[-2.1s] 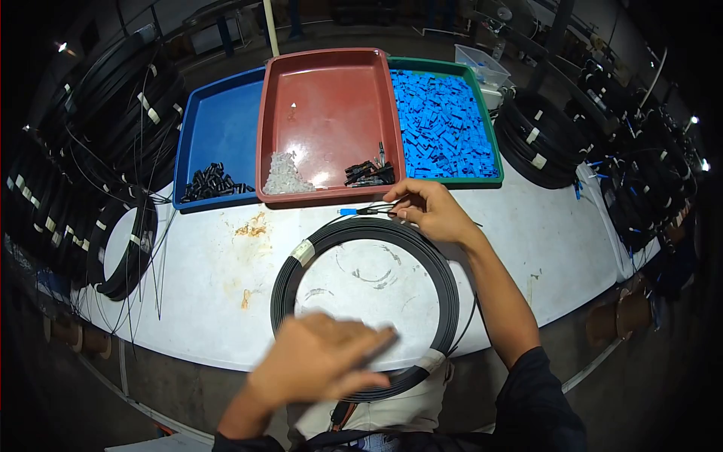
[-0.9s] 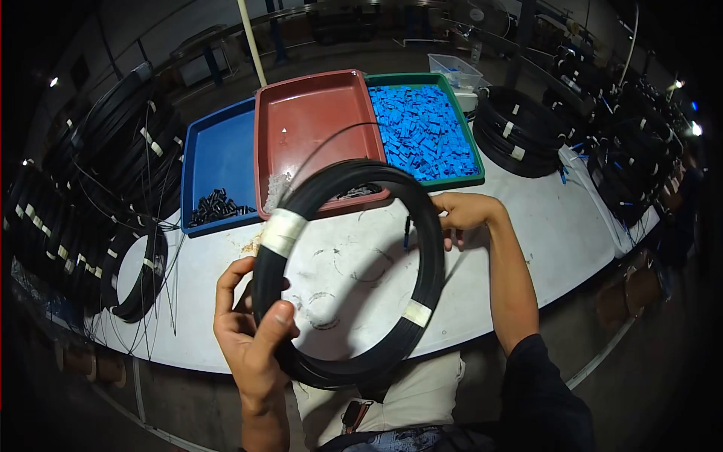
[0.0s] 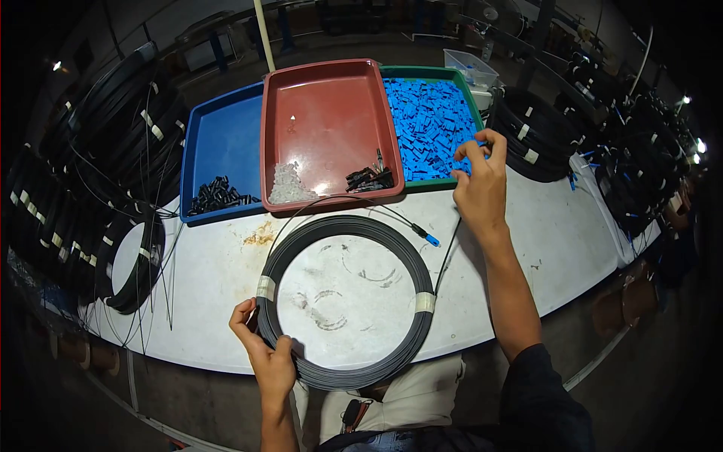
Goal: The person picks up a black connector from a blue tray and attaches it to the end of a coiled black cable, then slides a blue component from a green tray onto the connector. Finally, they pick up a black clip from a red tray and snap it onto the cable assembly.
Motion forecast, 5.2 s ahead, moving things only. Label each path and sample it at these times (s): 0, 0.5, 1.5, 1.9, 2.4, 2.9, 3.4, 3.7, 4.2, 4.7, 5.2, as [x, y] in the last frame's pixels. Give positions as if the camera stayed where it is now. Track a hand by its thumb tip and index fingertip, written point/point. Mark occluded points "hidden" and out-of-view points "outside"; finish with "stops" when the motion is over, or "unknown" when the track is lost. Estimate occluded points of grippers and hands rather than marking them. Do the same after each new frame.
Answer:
coiled black cable: [345, 302] [347, 302] [359, 303] [370, 305] [369, 305] [360, 304] [356, 299] stops
left hand: [283, 340]/[248, 298] [295, 264]/[266, 220] [317, 251]/[336, 222] [341, 249]/[370, 220] [360, 243]/[362, 215] [245, 219]/[248, 208] [208, 194]/[214, 187] [208, 189]/[212, 180] [214, 193]/[214, 186] [213, 191]/[218, 185] [212, 185]/[212, 177]
right hand: [461, 175]/[459, 162] [432, 162]/[445, 144] [373, 192]/[375, 193] [376, 193]/[376, 189] [403, 204]/[399, 196] [380, 221]/[378, 215] [382, 226]/[383, 220] [382, 227]/[383, 219] [381, 225]/[381, 218] stops

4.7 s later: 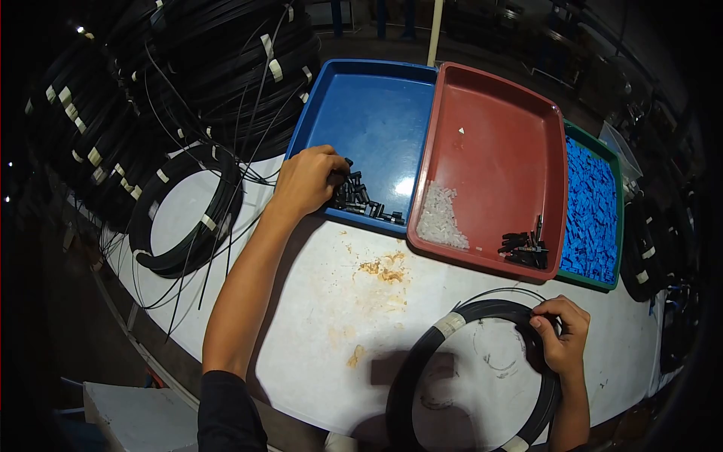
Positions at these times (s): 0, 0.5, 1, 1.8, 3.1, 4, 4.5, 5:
coiled black cable: [472, 382] [474, 385] [481, 394] [471, 383] [473, 383] [479, 390] [493, 397] [493, 398]
small black connector cap: hidden hidden hidden hidden [356, 188] [468, 240] [521, 296] [522, 301]
left hand: [332, 178]/[342, 172] [340, 173]/[344, 163] [354, 174]/[355, 160] [345, 196]/[360, 194] [356, 191]/[355, 180] [468, 252]/[466, 233] [516, 306]/[519, 292] [517, 310]/[519, 292]
right hand: [532, 318]/[537, 312] [538, 315]/[542, 311] [555, 309]/[555, 304] [546, 308]/[547, 306] [542, 310]/[544, 308] [556, 308]/[556, 304] [552, 310]/[551, 306] [548, 316]/[547, 311]

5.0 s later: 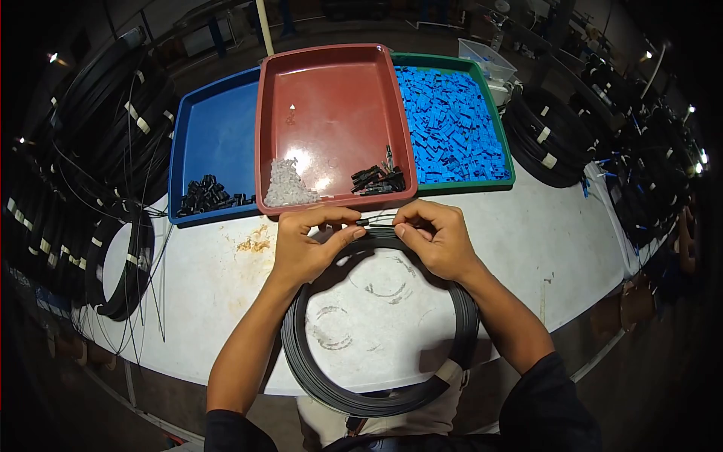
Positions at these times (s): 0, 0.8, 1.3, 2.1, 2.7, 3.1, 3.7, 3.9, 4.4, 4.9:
small black connector cap: [361, 223] [362, 226] [359, 225] [363, 227] [368, 234] [380, 242] [376, 246] [377, 245] hidden hidden
left hand: [360, 233]/[355, 216] [357, 229]/[356, 218] [353, 231]/[354, 217] [358, 233]/[357, 221] [361, 244]/[362, 232] [369, 253]/[373, 239] [373, 254]/[370, 249] [372, 254]/[367, 248] [349, 215]/[353, 208] [363, 173]/[372, 164]

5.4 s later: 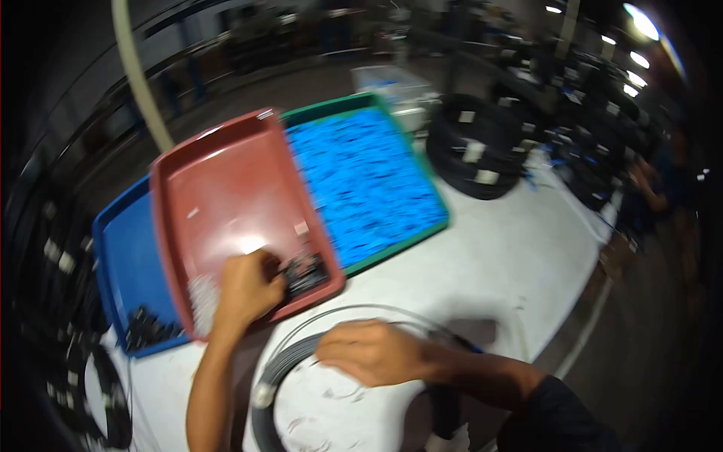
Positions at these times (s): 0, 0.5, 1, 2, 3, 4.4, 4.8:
coiled black cable: [356, 409] [401, 381] [406, 379] [407, 390] [393, 407] [344, 431] [345, 430]
left hand: [276, 276]/[272, 263] [270, 275]/[268, 268] [263, 272]/[260, 250] [306, 360]/[300, 354] [298, 354]/[292, 353] [298, 360]/[296, 334] [297, 363]/[292, 342]

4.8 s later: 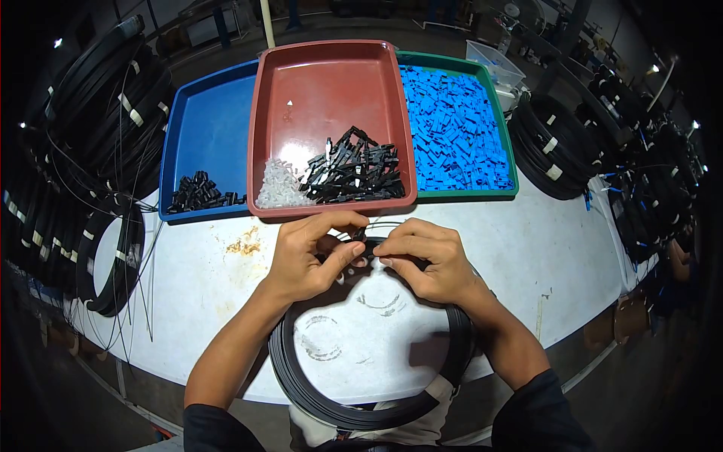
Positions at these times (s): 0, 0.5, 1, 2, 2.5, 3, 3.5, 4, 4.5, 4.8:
long black connector body: [356, 235] [362, 240] [352, 239] [354, 250] [355, 250] [359, 250] [359, 255] [358, 252] [372, 251] [375, 245]
left hand: [359, 246]/[363, 224] [361, 250]/[360, 231] [355, 246]/[355, 229] [358, 258]/[364, 240] [359, 258]/[367, 240] [367, 256]/[369, 238] [369, 262]/[369, 247] [367, 259]/[366, 245] [373, 263]/[372, 243] [364, 249]/[365, 238]
right hand: [389, 259]/[380, 252] [391, 262]/[381, 256] [395, 250]/[390, 242] [384, 258]/[382, 247] [384, 259]/[384, 248] [383, 256]/[386, 244] [382, 261]/[384, 249] [384, 261]/[383, 244] [386, 257]/[390, 243] [390, 249]/[394, 239]

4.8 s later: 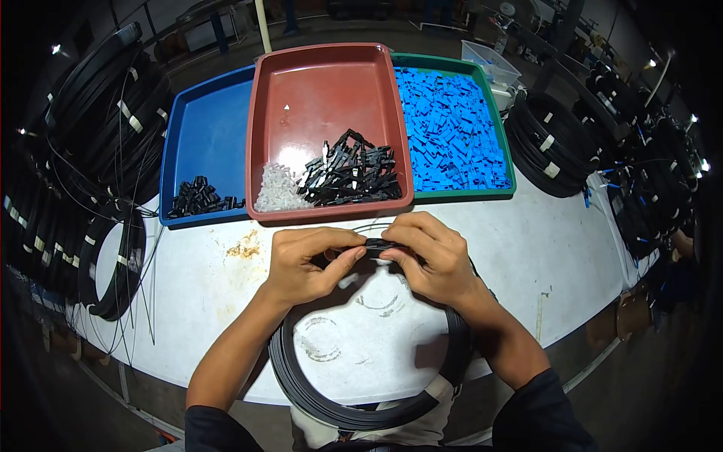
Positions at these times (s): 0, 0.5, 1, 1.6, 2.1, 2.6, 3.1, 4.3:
left hand: [361, 250]/[361, 239] [357, 261]/[364, 252] [361, 266]/[369, 255] [362, 266]/[369, 254] [360, 263]/[368, 250] [362, 263]/[369, 253] [365, 264]/[371, 253] [323, 191]/[312, 151]
right hand: [387, 250]/[390, 240] [390, 253]/[393, 241] [387, 254]/[390, 244] [388, 251]/[387, 243] [386, 250]/[391, 242] [386, 250]/[389, 242] [383, 258]/[382, 247] [396, 258]/[370, 246]

